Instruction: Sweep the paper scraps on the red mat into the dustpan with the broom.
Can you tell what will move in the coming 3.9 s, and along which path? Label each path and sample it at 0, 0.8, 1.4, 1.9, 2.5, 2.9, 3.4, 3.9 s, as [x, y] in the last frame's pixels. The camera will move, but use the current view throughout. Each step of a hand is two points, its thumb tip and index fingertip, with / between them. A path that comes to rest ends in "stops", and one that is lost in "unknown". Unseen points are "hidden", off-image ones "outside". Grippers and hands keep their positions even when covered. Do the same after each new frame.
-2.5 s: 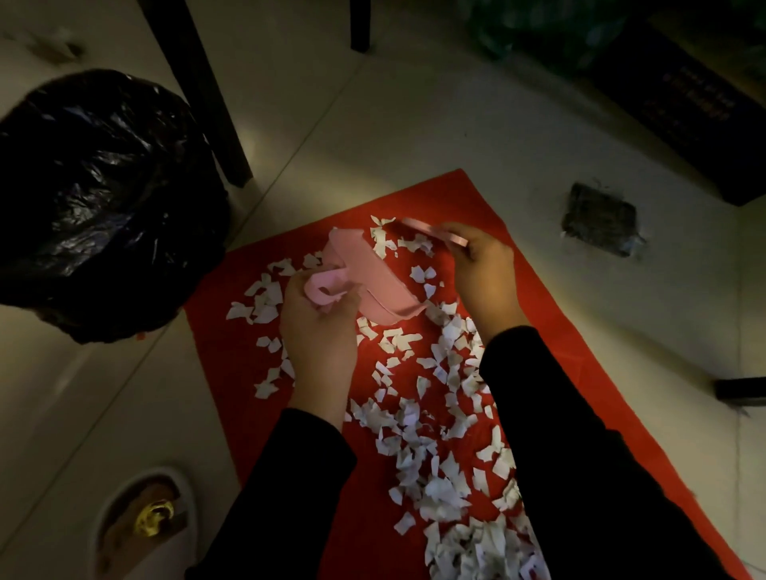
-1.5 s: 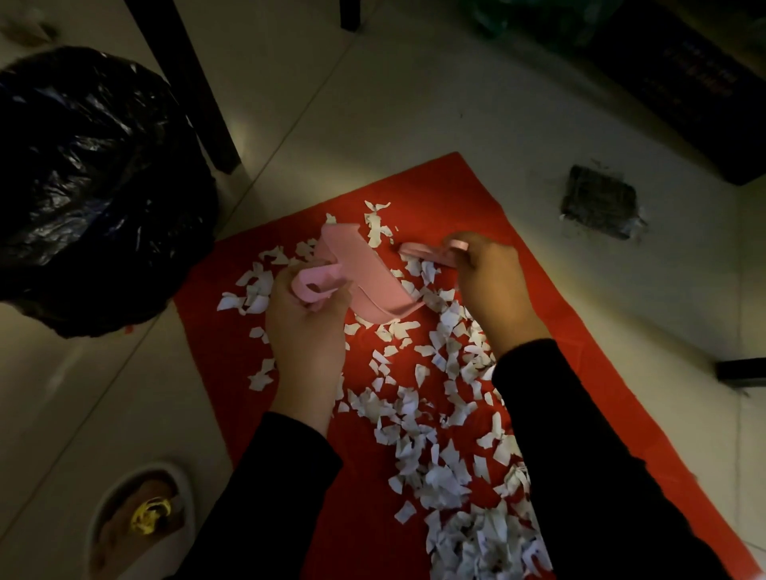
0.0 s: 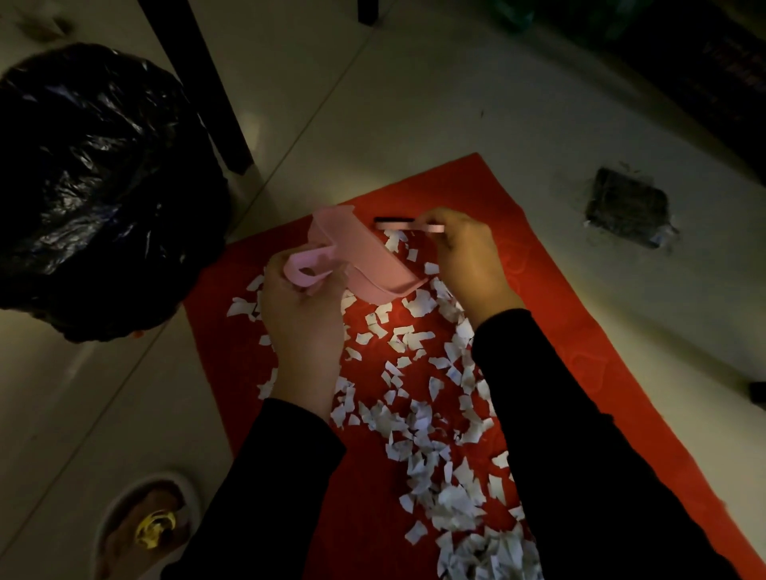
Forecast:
pink dustpan: [354, 256] [350, 277] [372, 307] [370, 326] [334, 297] [312, 281] [313, 287] [323, 283]
small pink hand broom: [406, 225] [424, 227] [432, 260] [441, 272] [386, 232] [351, 223] [367, 221] [403, 221]
left hand: [346, 262]/[325, 245] [342, 284]/[325, 267] [361, 315]/[345, 300] [359, 339]/[338, 318] [322, 307]/[302, 297] [301, 292]/[279, 281] [303, 297]/[281, 283] [318, 293]/[297, 282]
right hand: [445, 233]/[417, 222] [455, 224]/[436, 210] [469, 265]/[444, 248] [477, 276]/[456, 256] [417, 248]/[395, 217] [387, 246]/[343, 223] [404, 228]/[378, 215] [436, 223]/[414, 208]

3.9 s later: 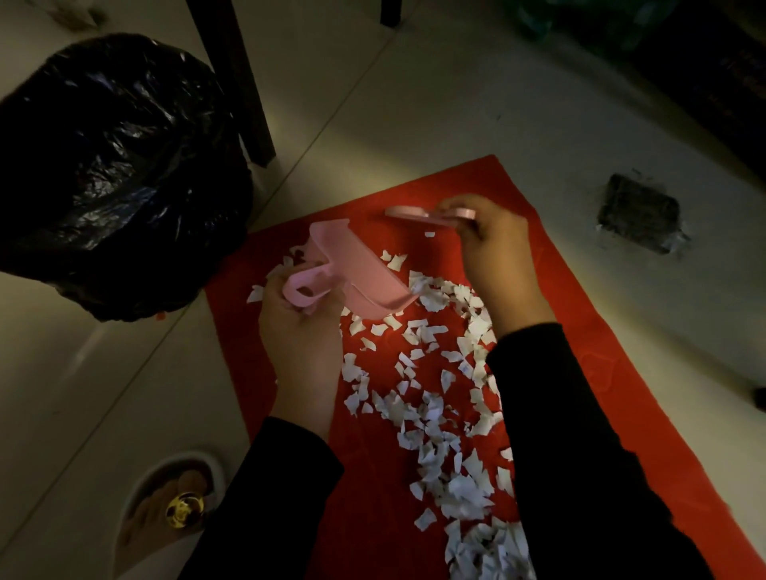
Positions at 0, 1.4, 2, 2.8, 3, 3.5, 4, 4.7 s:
pink dustpan: [349, 270] [336, 312] [346, 348] [341, 296] [340, 284] [329, 286] [324, 296] [272, 292]
small pink hand broom: [426, 215] [415, 292] [435, 311] [405, 238] [398, 220] [406, 242] [405, 267] [332, 244]
left hand: [344, 280]/[326, 267] [327, 316]/[309, 304] [341, 350]/[314, 336] [340, 301]/[313, 290] [332, 294]/[305, 278] [322, 293]/[296, 280] [316, 303]/[292, 288] [259, 300]/[242, 286]
right hand: [458, 218]/[437, 203] [456, 300]/[432, 287] [467, 301]/[452, 285] [434, 240]/[433, 233] [426, 218]/[425, 218] [439, 209]/[438, 217] [435, 236]/[436, 247] [354, 230]/[355, 237]

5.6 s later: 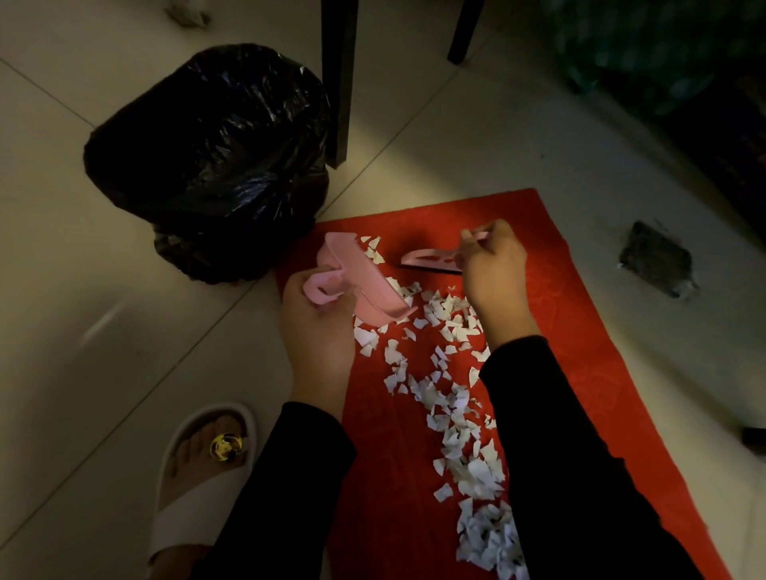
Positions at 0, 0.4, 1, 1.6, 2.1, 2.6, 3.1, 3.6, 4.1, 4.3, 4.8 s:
pink dustpan: [359, 279] [372, 273] [364, 272] [315, 276] [328, 283] [334, 287] [326, 293] [361, 290] [354, 296] [344, 292] [339, 296]
small pink hand broom: [438, 258] [455, 259] [427, 235] [369, 240] [369, 240] [405, 256] [389, 267] [423, 275] [423, 262] [394, 239] [394, 257]
left hand: [349, 281]/[332, 270] [362, 279]/[346, 265] [354, 280]/[337, 265] [304, 281]/[291, 271] [316, 287]/[303, 275] [328, 291]/[310, 280] [315, 299]/[301, 285] [350, 294]/[330, 278] [348, 296]/[329, 283] [341, 295]/[323, 280] [338, 298]/[318, 283]
right hand: [465, 228]/[465, 238] [482, 233]/[483, 243] [455, 220]/[456, 230] [395, 231]/[392, 234] [397, 223]/[394, 228] [441, 230]/[441, 237] [410, 242]/[410, 250] [454, 230]/[455, 240] [457, 219]/[459, 230] [427, 227]/[429, 232] [422, 223]/[424, 229]

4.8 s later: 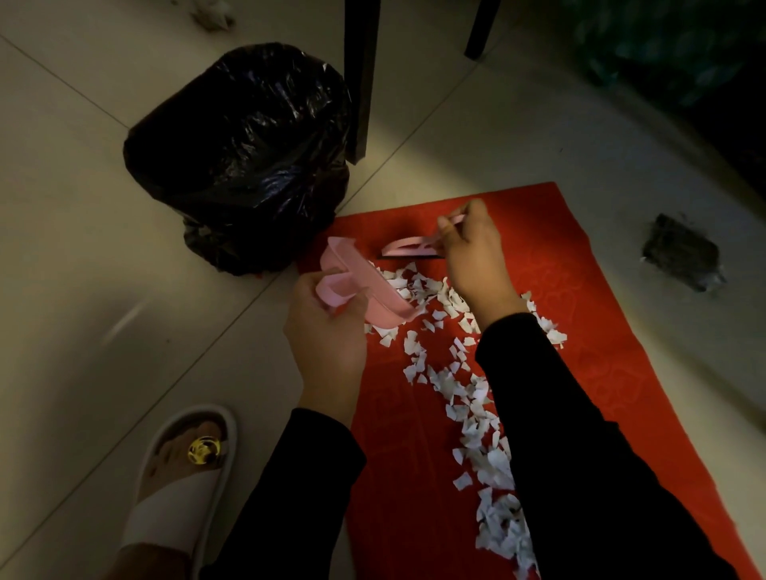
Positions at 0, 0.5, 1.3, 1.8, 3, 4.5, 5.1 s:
pink dustpan: [363, 283] [359, 285] [414, 313] [445, 309] [471, 309] [336, 299] [336, 303]
small pink hand broom: [415, 246] [439, 268] [475, 294] [510, 288] [551, 307] [389, 246] [395, 264]
left hand: [362, 286]/[342, 271] [357, 285]/[338, 271] [413, 313]/[396, 295] [445, 313]/[426, 293] [473, 315]/[456, 297] [331, 296]/[311, 280] [328, 297]/[307, 284]
right hand: [443, 213]/[445, 219] [467, 224]/[472, 228] [502, 267]/[503, 275] [558, 253]/[558, 263] [611, 273]/[614, 286] [426, 233]/[424, 237] [425, 233]/[423, 238]

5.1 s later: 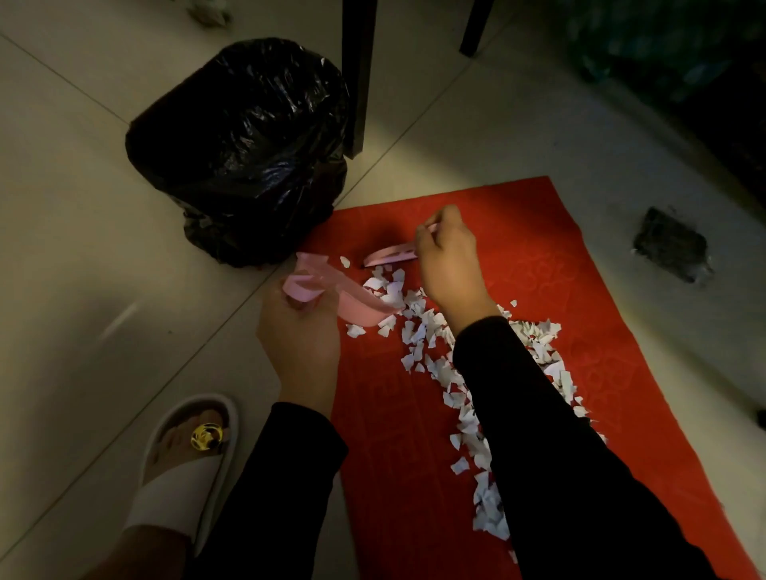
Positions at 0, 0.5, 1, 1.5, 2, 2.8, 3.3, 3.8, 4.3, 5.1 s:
pink dustpan: [336, 291] [334, 291] [334, 293] [328, 292] [331, 292] [332, 291] [335, 300] [330, 306] [316, 303] [308, 304]
small pink hand broom: [394, 252] [372, 261] [381, 253] [378, 268] [363, 254] [400, 283] [396, 282] [408, 285] [375, 272] [369, 289]
left hand: [329, 284]/[308, 272] [326, 283]/[307, 274] [327, 285]/[308, 276] [323, 286]/[306, 275] [326, 286]/[305, 275] [320, 285]/[310, 272] [322, 286]/[316, 279] [322, 294]/[305, 278] [307, 293]/[294, 278] [297, 292]/[284, 274]
right hand: [423, 222]/[420, 227] [394, 240]/[392, 243] [413, 225]/[411, 230] [401, 243]/[400, 246] [386, 245]/[387, 251] [432, 267]/[430, 266] [431, 276]/[426, 278] [446, 275]/[444, 263] [407, 265]/[405, 262] [384, 278]/[391, 275]

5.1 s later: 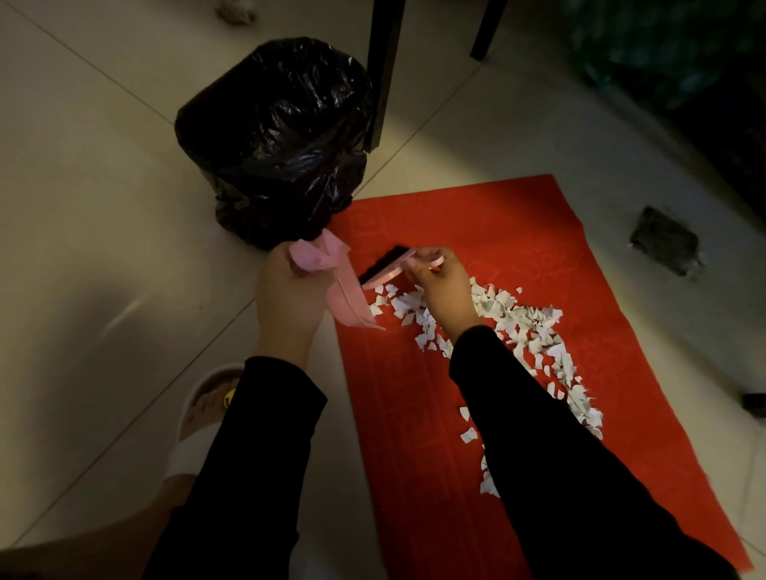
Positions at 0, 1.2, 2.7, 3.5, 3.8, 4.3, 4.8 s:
pink dustpan: [339, 277] [334, 299] [376, 302] [382, 288] [379, 280] [369, 280] [365, 285]
small pink hand broom: [391, 268] [407, 298] [444, 307] [452, 298] [415, 276] [431, 280] [425, 285]
left hand: [330, 266]/[318, 250] [328, 288]/[317, 267] [378, 296]/[370, 270] [384, 283]/[368, 259] [375, 271]/[369, 252] [368, 270]/[363, 254] [361, 276]/[359, 263]
right hand: [405, 258]/[412, 255] [427, 280]/[425, 276] [461, 284]/[459, 279] [477, 268]/[475, 266] [442, 263]/[433, 259] [448, 252]/[449, 252] [439, 250]/[441, 257]

